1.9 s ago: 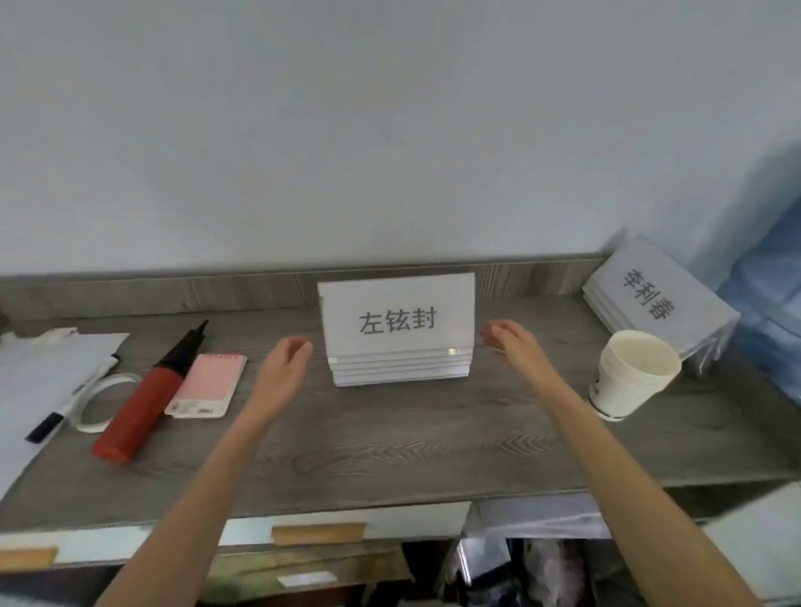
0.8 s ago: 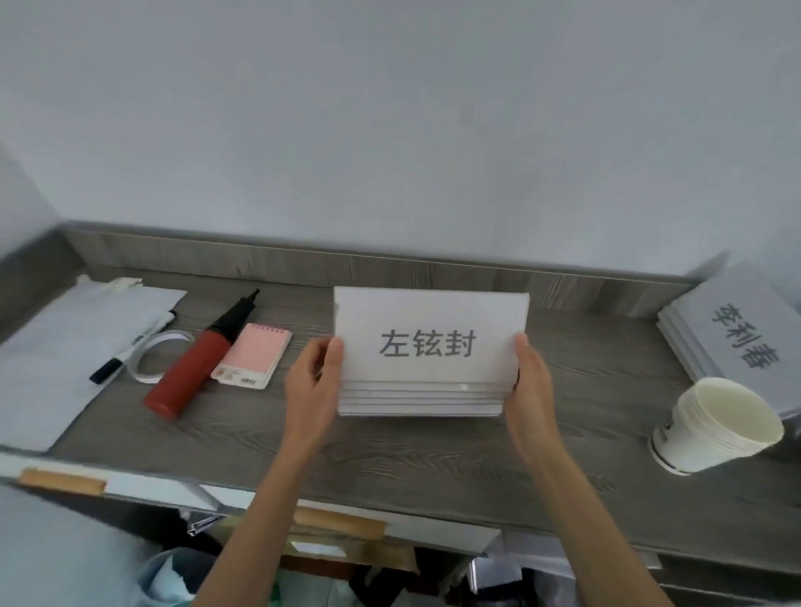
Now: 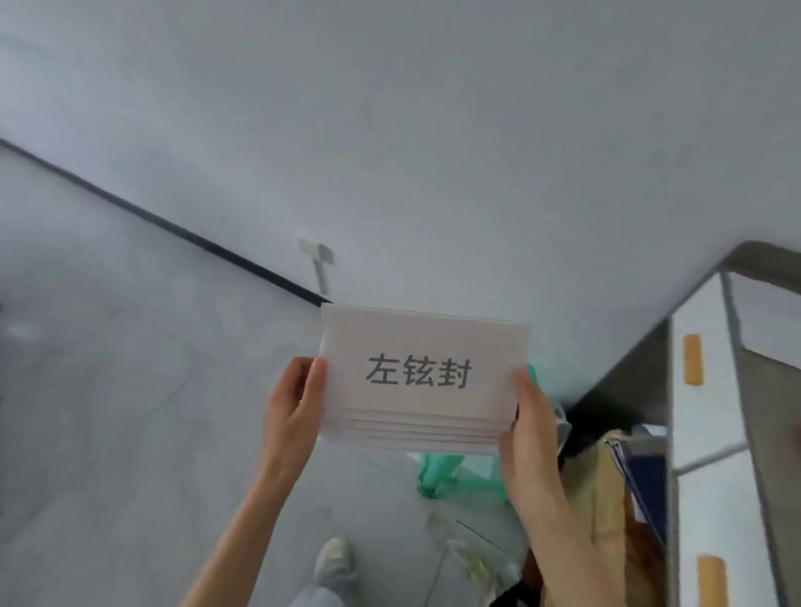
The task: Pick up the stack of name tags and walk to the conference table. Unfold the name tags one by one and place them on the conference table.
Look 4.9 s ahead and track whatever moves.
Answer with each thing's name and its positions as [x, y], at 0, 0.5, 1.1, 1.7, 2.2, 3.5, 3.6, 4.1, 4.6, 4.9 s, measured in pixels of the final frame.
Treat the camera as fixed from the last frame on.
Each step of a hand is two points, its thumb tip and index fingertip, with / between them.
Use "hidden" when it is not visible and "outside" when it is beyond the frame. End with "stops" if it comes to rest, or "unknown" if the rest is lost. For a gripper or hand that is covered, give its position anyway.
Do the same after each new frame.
name tag 左铉封: [421, 370] [67, 328] outside outside outside outside outside outside outside outside
left hand: [320, 361]/[329, 385] outside outside outside outside outside outside outside outside outside
right hand: [508, 366]/[486, 380] [155, 293]/[143, 305] outside outside outside outside outside outside outside outside

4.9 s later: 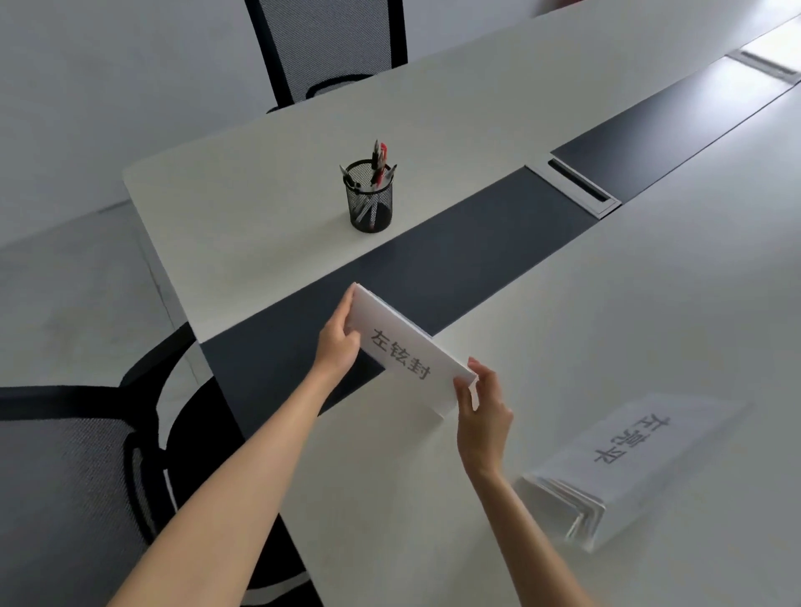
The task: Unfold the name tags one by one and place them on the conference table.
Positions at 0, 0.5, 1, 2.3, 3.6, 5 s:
name tag 左铉封: [404, 352] [407, 334] [415, 268] [421, 259] stops
name tag 左亮平: [632, 461] [632, 461] [632, 461] [636, 467] [745, 285] [646, 219]
left hand: [355, 332]/[352, 282] [389, 356]/[384, 320] [422, 310]/[422, 281] [609, 508]/[589, 481] [738, 287]/[708, 278] [618, 224]/[605, 216]
right hand: [460, 377]/[469, 362] [444, 396]/[467, 362] [452, 316]/[462, 291] [761, 470]/[735, 411] outside/[793, 238] [683, 192]/[676, 189]

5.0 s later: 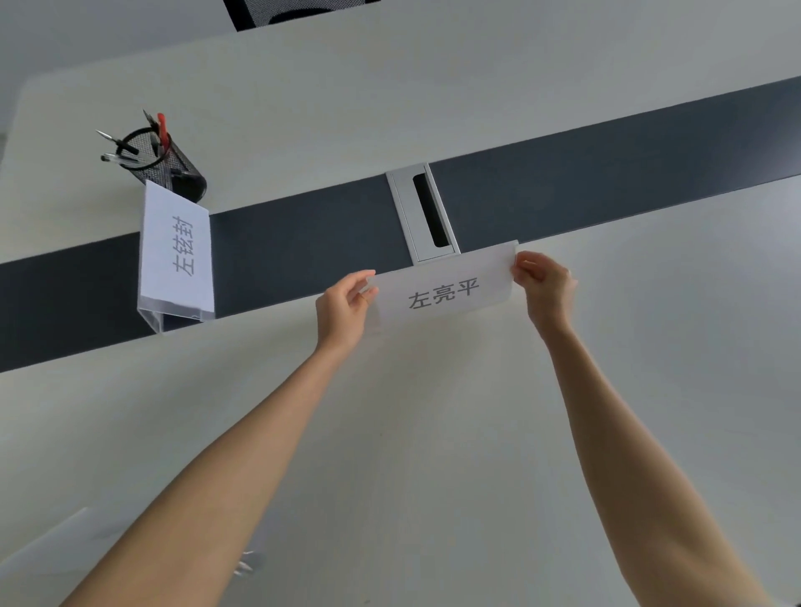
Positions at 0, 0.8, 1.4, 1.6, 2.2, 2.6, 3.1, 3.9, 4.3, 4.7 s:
name tag 余世芬: [94, 548] [94, 548] [106, 598] outside outside outside outside outside outside outside
left hand: [371, 288]/[370, 272] [86, 515]/[99, 483] [6, 578]/[33, 530] [16, 580]/[48, 537] outside outside outside outside outside outside
right hand: [516, 271]/[514, 263] [294, 526]/[282, 500] [185, 579]/[215, 526] outside/[206, 597] outside outside unknown

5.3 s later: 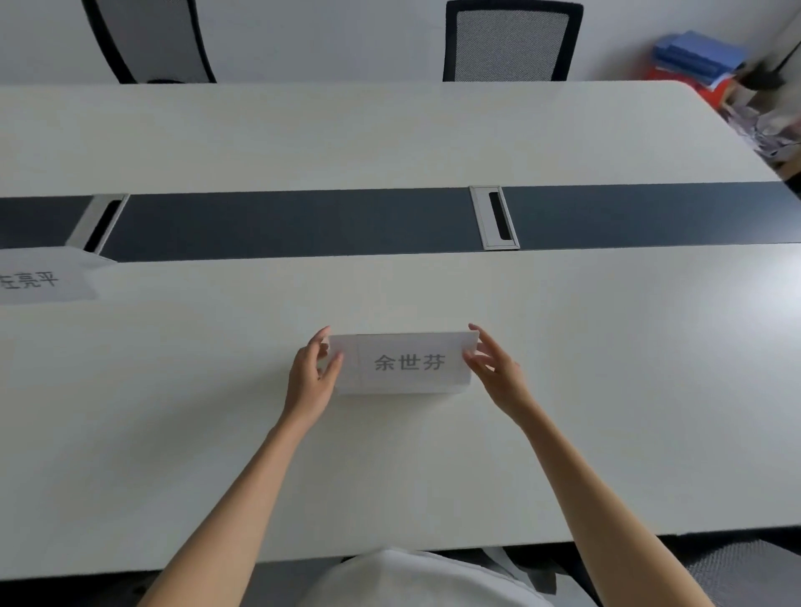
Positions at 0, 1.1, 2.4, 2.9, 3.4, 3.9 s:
name tag 余世芬: [403, 362] [581, 342] [571, 268] [580, 260] stops
name tag 张春源: hidden [389, 358] [389, 358] [389, 358] [401, 363] [395, 384]
left hand: [338, 355]/[330, 330] [534, 313]/[530, 303] [544, 277]/[546, 253] [526, 265]/[531, 262] [315, 346]/[312, 334] [333, 363]/[337, 358]
right hand: [463, 351]/[467, 326] [659, 342]/[658, 319] [626, 284]/[622, 267] [587, 332]/[577, 307] [461, 367]/[461, 356] [460, 395]/[453, 390]

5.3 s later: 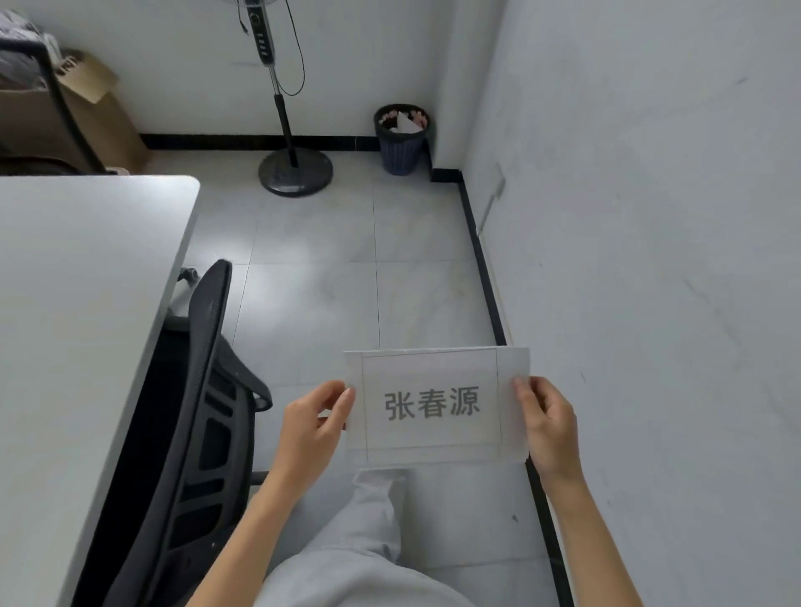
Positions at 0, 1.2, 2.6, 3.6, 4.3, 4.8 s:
name tag 张春源: [434, 404] [211, 86] [40, 186] outside outside outside
left hand: [350, 392]/[356, 408] [183, 120]/[190, 128] [70, 183]/[65, 199] outside outside outside
right hand: [518, 378]/[511, 402] [220, 65]/[239, 71] outside outside outside outside

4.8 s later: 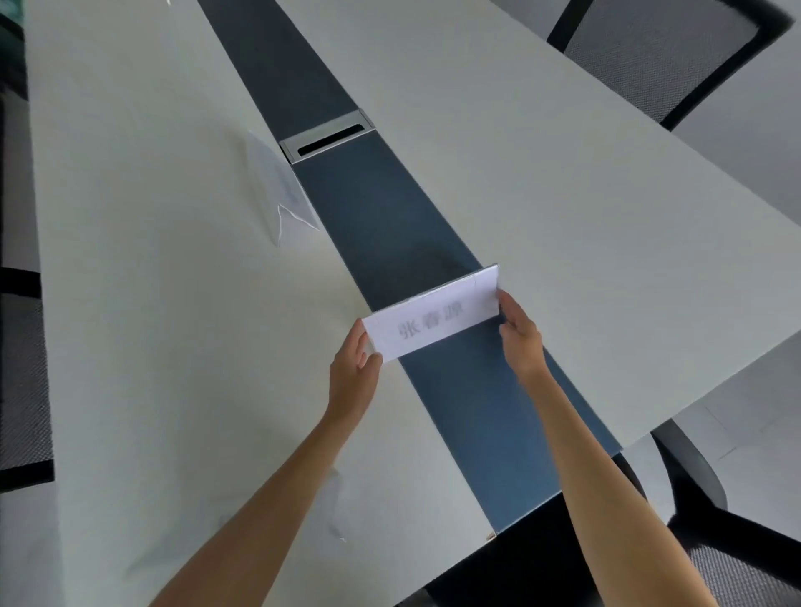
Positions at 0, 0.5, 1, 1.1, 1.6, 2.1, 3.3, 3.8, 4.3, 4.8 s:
name tag 张春源: [433, 315] [408, 249] [416, 238] stops
name tag 李杰: [240, 532] [240, 532] [240, 532] [240, 532] [257, 543] [258, 603] outside outside outside outside
left hand: [386, 344]/[377, 320] [369, 273]/[346, 241] [318, 327]/[332, 321] [269, 369]/[285, 361] [151, 539]/[152, 527] [147, 585]/[156, 604] outside outside outside outside
right hand: [509, 334]/[495, 293] [471, 245]/[464, 222] [447, 332]/[438, 318] [429, 385]/[419, 372] [311, 528]/[322, 492] outside/[353, 590] unknown

